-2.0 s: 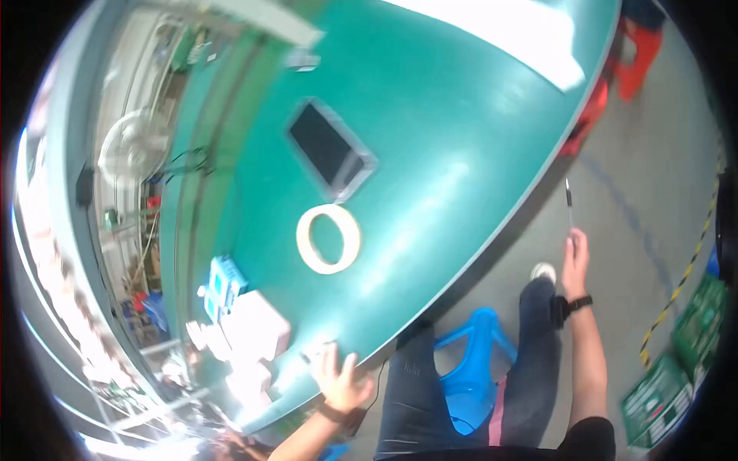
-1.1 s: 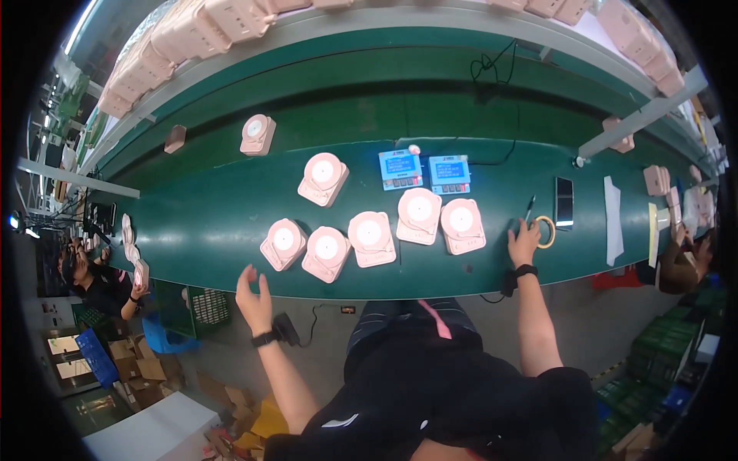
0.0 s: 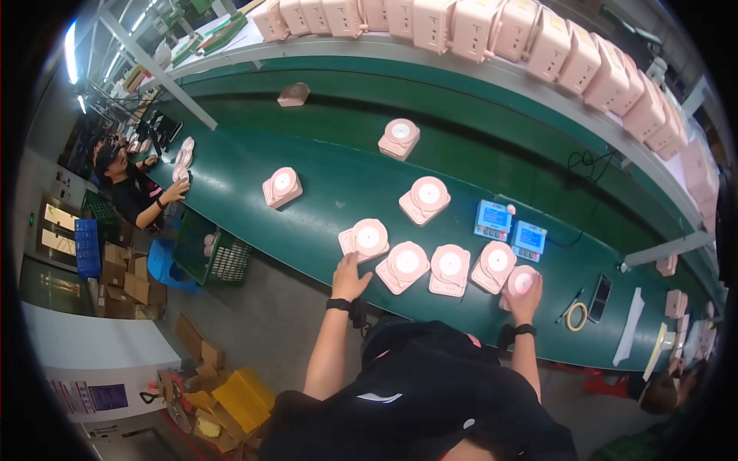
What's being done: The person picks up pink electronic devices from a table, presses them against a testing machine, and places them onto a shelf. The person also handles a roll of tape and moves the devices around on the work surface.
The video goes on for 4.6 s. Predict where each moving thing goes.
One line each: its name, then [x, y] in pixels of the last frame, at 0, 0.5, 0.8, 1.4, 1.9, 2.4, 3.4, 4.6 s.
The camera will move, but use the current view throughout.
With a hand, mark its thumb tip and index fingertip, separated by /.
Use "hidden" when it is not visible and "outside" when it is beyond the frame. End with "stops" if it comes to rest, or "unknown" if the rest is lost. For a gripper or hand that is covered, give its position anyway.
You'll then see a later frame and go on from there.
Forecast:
pink turntable-shaped speaker: [283, 187] [283, 187] [282, 182] [362, 179] [383, 195] stops
pink turntable-shaped speaker: [399, 138] [399, 138] [399, 138] [399, 138] [448, 134] [320, 172] [357, 196] [360, 197]
left hand: [367, 273]/[354, 252] [300, 230]/[287, 215] [279, 211]/[270, 184] [365, 203]/[352, 175] [448, 168]/[429, 140] [315, 203]/[296, 176] [335, 209]/[334, 201] [343, 211]/[340, 202]
right hand: [507, 293]/[538, 274] [507, 291]/[539, 278] [507, 295]/[538, 282] [504, 301]/[539, 293] [511, 297]/[546, 296] [513, 295]/[548, 295] [519, 310]/[528, 303] [518, 306]/[531, 303]

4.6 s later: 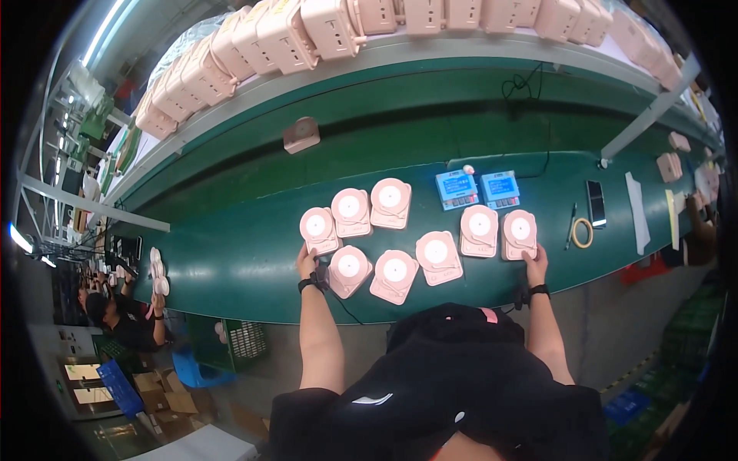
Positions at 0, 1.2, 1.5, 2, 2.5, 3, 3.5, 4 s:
pink turntable-shaped speaker: [519, 234] [522, 248] [525, 251] [520, 244] [520, 235] [518, 234] [525, 229] [548, 225]
pink turntable-shaped speaker: [301, 135] [329, 140] [306, 158] [261, 197] [296, 272] [304, 275] stops
left hand: [314, 248]/[307, 240] [322, 151]/[323, 130] [353, 139]/[350, 121] [271, 217]/[242, 206] [301, 282]/[277, 279] [295, 291]/[291, 288] stops
right hand: [522, 252]/[533, 242] [515, 263]/[539, 242] [517, 268]/[540, 249] [515, 262]/[537, 241] [513, 253]/[535, 233] [511, 252]/[536, 232] [519, 247]/[541, 223] [556, 235]/[575, 229]

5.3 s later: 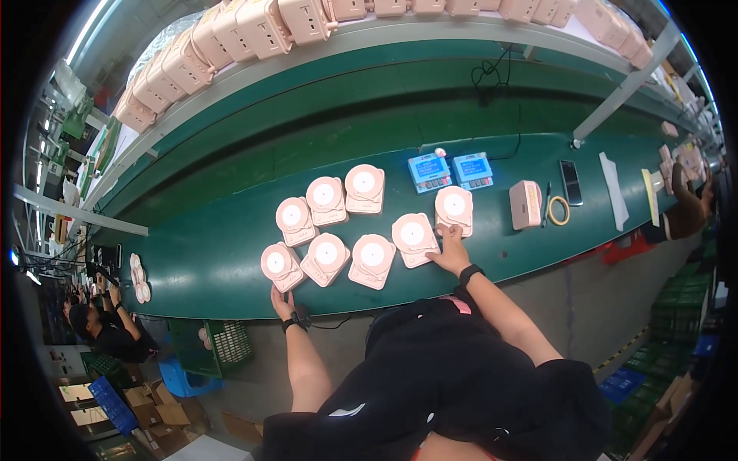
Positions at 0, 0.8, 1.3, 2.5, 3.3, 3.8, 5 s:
pink turntable-shaped speaker: [415, 239] [415, 239] [415, 239] [415, 239] [414, 237] [424, 250] [491, 208]
left hand: [272, 289]/[273, 282] [275, 287]/[274, 281] [277, 287]/[275, 280] [351, 230]/[340, 230] [341, 227]/[327, 230] [339, 223]/[322, 226] [342, 219]/[325, 227]
right hand: [429, 256]/[438, 229] [424, 258]/[437, 225] [418, 272]/[416, 250] [417, 268]/[415, 262] [418, 267]/[416, 262] [429, 276]/[429, 266] [497, 229]/[505, 216]

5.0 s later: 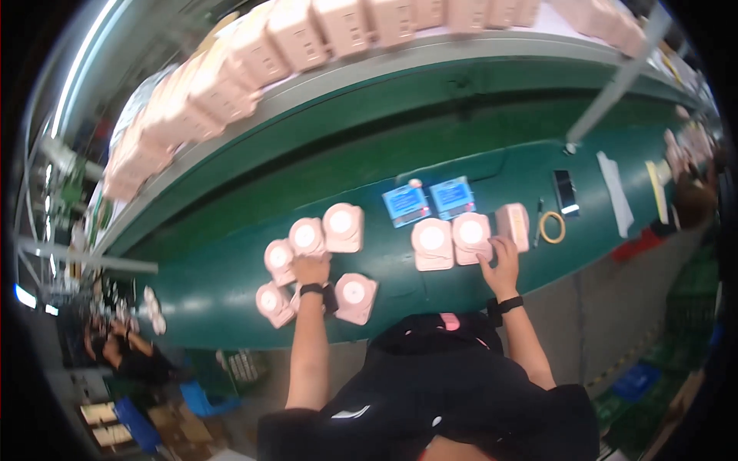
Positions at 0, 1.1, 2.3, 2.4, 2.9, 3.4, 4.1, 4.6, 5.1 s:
pink turntable-shaped speaker: [513, 227] [513, 227] [527, 199] [530, 187] [525, 112] [542, 104] stops
pink turntable-shaped speaker: [472, 237] [484, 240] [509, 207] [511, 193] [509, 114] [526, 104] stops
pink turntable-shaped speaker: [307, 237] [309, 241] [374, 257] [389, 257] [399, 254] stops
pink turntable-shaped speaker: [343, 227] [343, 227] [343, 227] [343, 227] [347, 233] [343, 244] [353, 228] [355, 225] [362, 222]
left hand: [329, 256]/[314, 264] [324, 264]/[310, 264] [380, 282]/[356, 259] [397, 282]/[380, 262] [348, 258]/[330, 257] [349, 261]/[332, 262] [354, 246]/[341, 251] [350, 241]/[344, 248] [353, 238]/[343, 236]
right hand: [480, 257]/[489, 242] [483, 247]/[500, 230] [509, 224]/[532, 191] [511, 210]/[534, 180] [514, 133]/[533, 111] [532, 127]/[547, 113] [446, 259]/[454, 237] [451, 258]/[457, 237] [428, 267]/[429, 232]

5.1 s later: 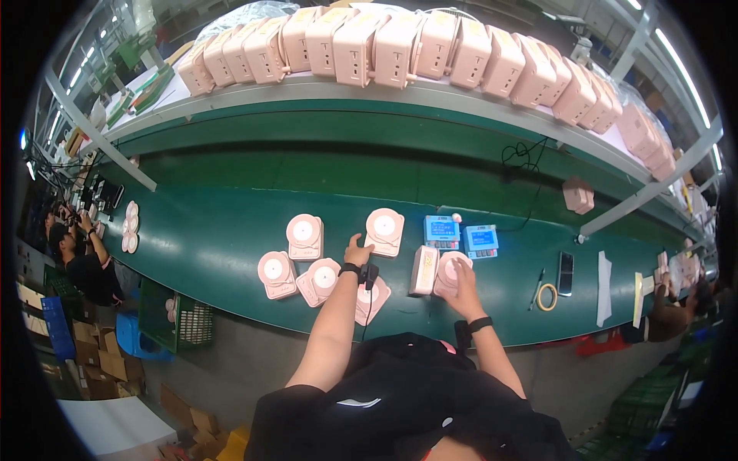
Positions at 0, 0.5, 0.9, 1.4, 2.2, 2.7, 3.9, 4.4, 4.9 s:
pink turntable-shaped speaker: [424, 271] [424, 267] [423, 268] [424, 268] [422, 267] [423, 268] [426, 264] [425, 254] [423, 254]
pink turntable-shaped speaker: [384, 232] [379, 231] [378, 232] [380, 231] [377, 232] [379, 234] [401, 256] stops
left hand: [372, 243]/[361, 238] [369, 245]/[360, 234] [368, 245]/[360, 239] [369, 245]/[360, 239] [366, 245]/[357, 239] [368, 248]/[357, 242] [398, 263]/[386, 251] [350, 319]/[331, 302] [354, 314]/[335, 298]
right hand: [440, 292]/[455, 261] [417, 293]/[414, 264] [418, 295]/[411, 273] [417, 295]/[412, 275] [418, 294]/[413, 277] [422, 295]/[415, 280] [408, 287]/[416, 260] [393, 278]/[411, 242] [401, 277]/[414, 238]

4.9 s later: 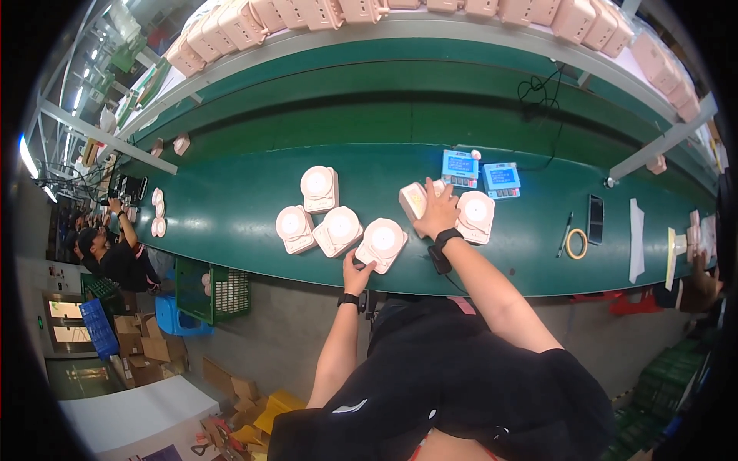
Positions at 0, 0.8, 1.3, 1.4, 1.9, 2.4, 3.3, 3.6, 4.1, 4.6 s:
pink turntable-shaped speaker: [439, 196] [449, 238] [571, 229] [586, 220] [620, 182] [615, 164] [603, 133] stops
pink turntable-shaped speaker: [415, 203] [450, 202] [590, 205] [604, 202] [626, 160] [567, 129] [585, 124] stops
pink turntable-shaped speaker: [381, 244] [383, 243] [401, 242] [403, 241] [403, 243] [396, 248] [400, 245] stops
left hand: [376, 263]/[357, 248] [371, 262]/[356, 252] [377, 261]/[373, 261] [377, 264]/[374, 263] [374, 267]/[370, 267] [372, 275]/[368, 274] [372, 272]/[369, 270] [377, 265]/[373, 264] [382, 260]/[376, 256] [383, 259]/[376, 255]
right hand: [420, 222]/[431, 181] [461, 212]/[466, 190] [595, 223]/[589, 217] [607, 218]/[602, 213] [635, 172]/[635, 168] [573, 124]/[588, 124] [577, 156]/[594, 147] [544, 229]/[556, 208] [479, 238]/[490, 215] [477, 237]/[490, 217]

